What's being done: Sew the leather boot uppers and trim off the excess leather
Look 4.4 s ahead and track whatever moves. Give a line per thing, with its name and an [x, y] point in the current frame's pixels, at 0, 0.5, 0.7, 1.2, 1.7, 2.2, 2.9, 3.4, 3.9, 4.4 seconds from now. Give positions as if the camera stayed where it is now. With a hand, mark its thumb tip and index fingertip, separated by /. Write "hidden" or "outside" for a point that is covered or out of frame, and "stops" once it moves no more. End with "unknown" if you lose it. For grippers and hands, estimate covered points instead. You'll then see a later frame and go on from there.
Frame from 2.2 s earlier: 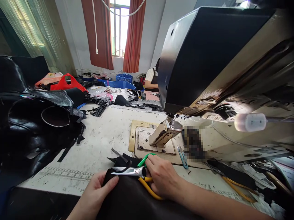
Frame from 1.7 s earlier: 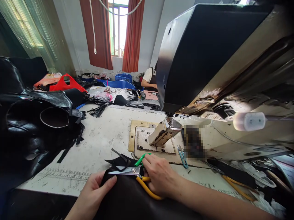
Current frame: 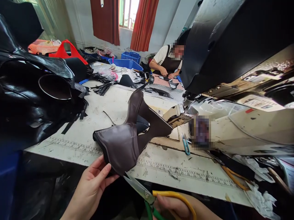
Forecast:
scissors with yellow and green handles: [149, 198] [145, 192] [145, 193] [145, 193] [148, 194] [148, 191] [142, 196] [144, 198] [140, 200] [142, 203]
dark brown leather boot upper: [129, 136] [128, 136] [128, 135] [129, 135] [130, 136] [130, 136] [132, 137] [133, 139] [133, 140] [133, 142]
left hand: [113, 163]/[112, 154] [112, 161]/[111, 155] [112, 162]/[111, 157] [114, 163]/[112, 158] [116, 166]/[113, 160] [118, 170]/[116, 160] [123, 171]/[121, 165] [120, 163]/[119, 165] [121, 166]/[120, 168] [121, 170]/[122, 170]
right hand: [158, 192]/outside [153, 191]/outside [152, 188]/outside [154, 186]/outside [158, 183]/outside [157, 184]/outside [150, 187]/outside [150, 192]/outside [150, 186]/outside [154, 188]/outside

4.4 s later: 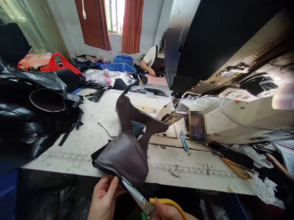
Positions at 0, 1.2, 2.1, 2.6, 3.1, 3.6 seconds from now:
scissors with yellow and green handles: [146, 206] [144, 203] [147, 200] [146, 187] [147, 188] [143, 189]
left hand: [118, 176]/[121, 176] [121, 180]/[121, 176] [117, 179]/[120, 180] [112, 179]/[114, 182] [110, 180]/[115, 181] [114, 182]/[118, 188]
right hand: [156, 189]/outside [155, 186]/outside [152, 183]/outside [151, 179]/outside [150, 172]/[151, 217] [146, 172]/[150, 217]

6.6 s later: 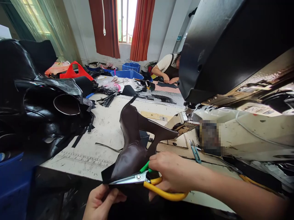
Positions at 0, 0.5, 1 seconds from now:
scissors with yellow and green handles: [143, 178] [151, 181] [154, 176]
right hand: [147, 195]/[160, 178] [165, 178]/[162, 181] [162, 177]/[165, 185]

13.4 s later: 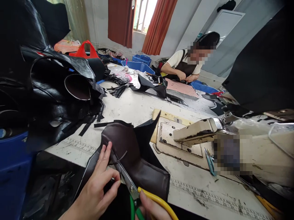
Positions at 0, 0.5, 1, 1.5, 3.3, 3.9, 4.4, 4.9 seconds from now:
scissors with yellow and green handles: [135, 192] [132, 179] [133, 173] [128, 164] [133, 146] [145, 158] [150, 163] [153, 169]
dark brown leather boot upper: [130, 160] [125, 155] [125, 149] [124, 145] [121, 184] [127, 146] [132, 153] [136, 157]
left hand: [113, 177]/[114, 185] [111, 177]/[113, 184] [112, 179]/[113, 186] [105, 163]/[103, 168] unknown
right hand: [136, 187]/outside [135, 175]/[140, 219] [137, 168]/[142, 206] [132, 159]/[135, 189] [137, 140]/[133, 163] [158, 167]/[156, 157] [168, 168]/[165, 168] [156, 169]/[168, 169]

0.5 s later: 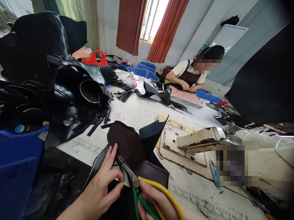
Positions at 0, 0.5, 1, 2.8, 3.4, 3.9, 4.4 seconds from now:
scissors with yellow and green handles: [136, 182] [138, 176] [133, 167] [139, 149] [150, 162] [154, 168] [157, 173]
dark brown leather boot upper: [131, 158] [131, 151] [131, 147] [127, 185] [133, 148] [138, 155] [142, 159]
left hand: [117, 178]/[118, 185] [117, 180]/[118, 187] [112, 163]/[109, 167] unknown
right hand: [139, 178]/outside [141, 172]/[146, 208] [136, 162]/[139, 191] [143, 144]/[138, 166] [162, 172]/[160, 162] [172, 174]/[169, 173] [161, 173]/[172, 175]

